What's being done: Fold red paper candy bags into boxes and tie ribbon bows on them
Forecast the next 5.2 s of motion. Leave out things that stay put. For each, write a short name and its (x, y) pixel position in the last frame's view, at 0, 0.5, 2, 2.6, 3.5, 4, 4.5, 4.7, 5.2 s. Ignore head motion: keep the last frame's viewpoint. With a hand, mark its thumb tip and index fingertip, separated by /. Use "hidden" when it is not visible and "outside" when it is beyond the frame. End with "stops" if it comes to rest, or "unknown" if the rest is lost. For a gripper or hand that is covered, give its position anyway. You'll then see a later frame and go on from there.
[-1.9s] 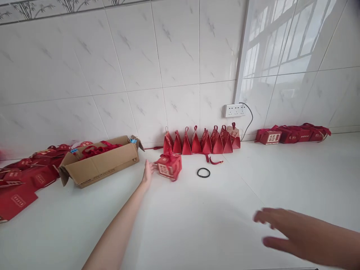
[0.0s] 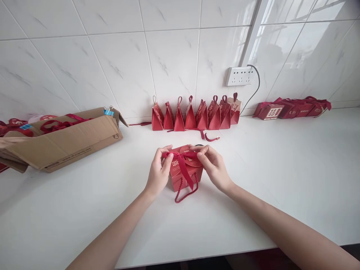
red gift box with ribbon bow and cord handle: (185, 169) (184, 163) (181, 164) (180, 160) (179, 160) (183, 160) (183, 157) (183, 155) (179, 158)
left hand: (171, 154)/(171, 156) (170, 157)/(168, 162) (175, 160)/(167, 154) (165, 153)/(167, 158) (180, 155)/(168, 147) (171, 159)/(167, 149) (176, 163)/(178, 164) (182, 171)/(184, 169) (181, 157)/(168, 141)
right hand: (200, 152)/(202, 159) (199, 153)/(207, 162) (194, 157)/(200, 165) (194, 160)/(199, 160) (183, 180)/(185, 153) (195, 180)/(190, 141) (191, 176)/(192, 141) (191, 174)/(193, 137) (192, 169)/(188, 143)

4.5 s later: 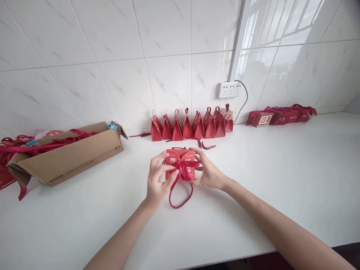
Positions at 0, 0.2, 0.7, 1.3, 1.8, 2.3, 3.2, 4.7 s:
red gift box with ribbon bow and cord handle: (181, 165) (181, 162) (177, 166) (174, 163) (173, 164) (174, 163) (177, 164) (179, 170)
left hand: (175, 171)/(176, 171) (180, 178)/(182, 176) (179, 165)/(166, 151) (176, 161)/(164, 153) (173, 158)/(163, 153) (174, 159)/(164, 153) (177, 161)/(165, 151) (171, 161)/(167, 163)
right hand: (189, 183)/(188, 149) (189, 181)/(189, 146) (189, 176)/(185, 152) (184, 171)/(193, 180) (187, 182)/(192, 188) (184, 173)/(188, 188) (190, 162)/(193, 166) (190, 159)/(195, 165)

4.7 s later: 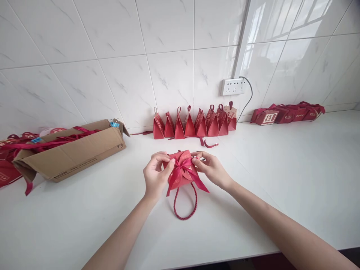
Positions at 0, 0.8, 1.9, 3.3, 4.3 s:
left hand: (173, 159)/(169, 162) (171, 163)/(170, 167) (172, 164)/(184, 163) (173, 162)/(173, 165) (170, 160)/(170, 164)
right hand: (193, 158)/(197, 163) (194, 157)/(200, 161) (170, 191)/(174, 204) (194, 155)/(197, 162) (197, 154)/(199, 161)

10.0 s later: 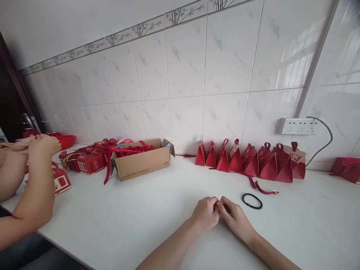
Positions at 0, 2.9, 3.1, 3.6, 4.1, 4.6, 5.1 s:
red triangular candy box with cream top and cartoon couple: (296, 163) hidden (244, 206) (248, 215) (235, 206) (252, 206) (250, 211)
left hand: (216, 206)/(217, 213) (251, 210)/(230, 177) (254, 226)/(228, 183) (272, 265)/(240, 201) (226, 200)/(231, 204) (254, 223)/(236, 195) (241, 206)/(241, 198)

